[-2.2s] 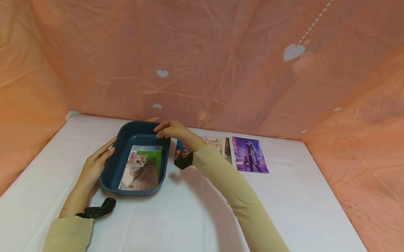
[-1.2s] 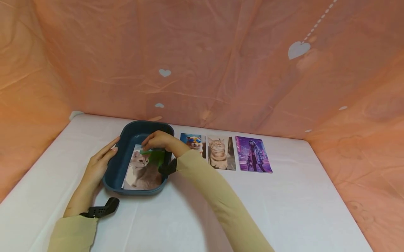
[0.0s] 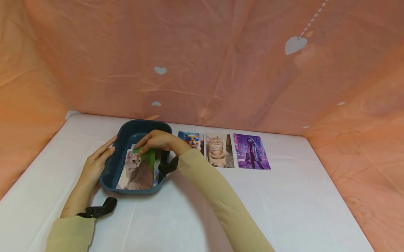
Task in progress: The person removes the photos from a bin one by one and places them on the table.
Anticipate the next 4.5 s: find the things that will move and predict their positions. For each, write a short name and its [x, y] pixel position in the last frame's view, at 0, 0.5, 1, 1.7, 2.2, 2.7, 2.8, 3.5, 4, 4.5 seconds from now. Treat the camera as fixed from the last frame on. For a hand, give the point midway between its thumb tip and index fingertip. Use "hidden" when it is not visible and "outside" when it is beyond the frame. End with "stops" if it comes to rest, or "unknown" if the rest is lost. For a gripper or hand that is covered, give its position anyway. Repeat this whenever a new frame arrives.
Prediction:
photo of a cat on green background: [136, 169] [136, 165] [144, 155] [170, 162] [184, 176] [187, 184] stops
right hand: [134, 151] [136, 144] [148, 134] [172, 141] [183, 155] [184, 163] [185, 164] [186, 165] [187, 159] [180, 143]

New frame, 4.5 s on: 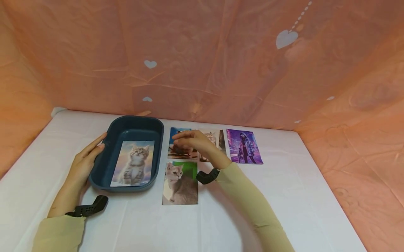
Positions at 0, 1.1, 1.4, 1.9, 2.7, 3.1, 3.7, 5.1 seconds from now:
photo of a kitten on pastel background: [134, 163] [134, 163] [134, 163] [134, 163] [129, 163] [126, 161] [141, 156] [201, 182]
right hand: [172, 139] [139, 127] [134, 130] [130, 134] [131, 139] [133, 136] [148, 131] [197, 158]

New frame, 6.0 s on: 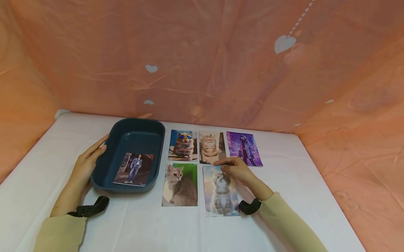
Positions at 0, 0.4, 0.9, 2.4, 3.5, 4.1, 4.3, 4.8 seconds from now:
photo of a person in denim: [134, 169] [134, 169] [134, 169] [134, 169] [134, 169] [116, 172] [117, 172] [126, 168]
right hand: [215, 167] [214, 167] [216, 165] [156, 134] [128, 146] [126, 156] [126, 156] [132, 149]

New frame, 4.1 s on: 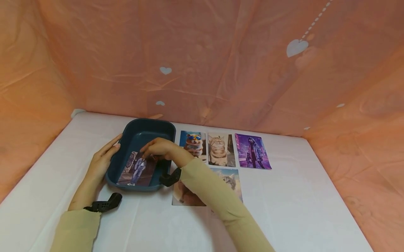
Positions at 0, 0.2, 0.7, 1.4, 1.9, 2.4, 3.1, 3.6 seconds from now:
photo of a person in denim: [137, 169] [138, 169] [145, 165] [173, 166] [201, 171] [221, 179] [244, 183] [255, 186]
right hand: [137, 155] [138, 155] [144, 148] [169, 147] [198, 154] [218, 162] [241, 167] [253, 170]

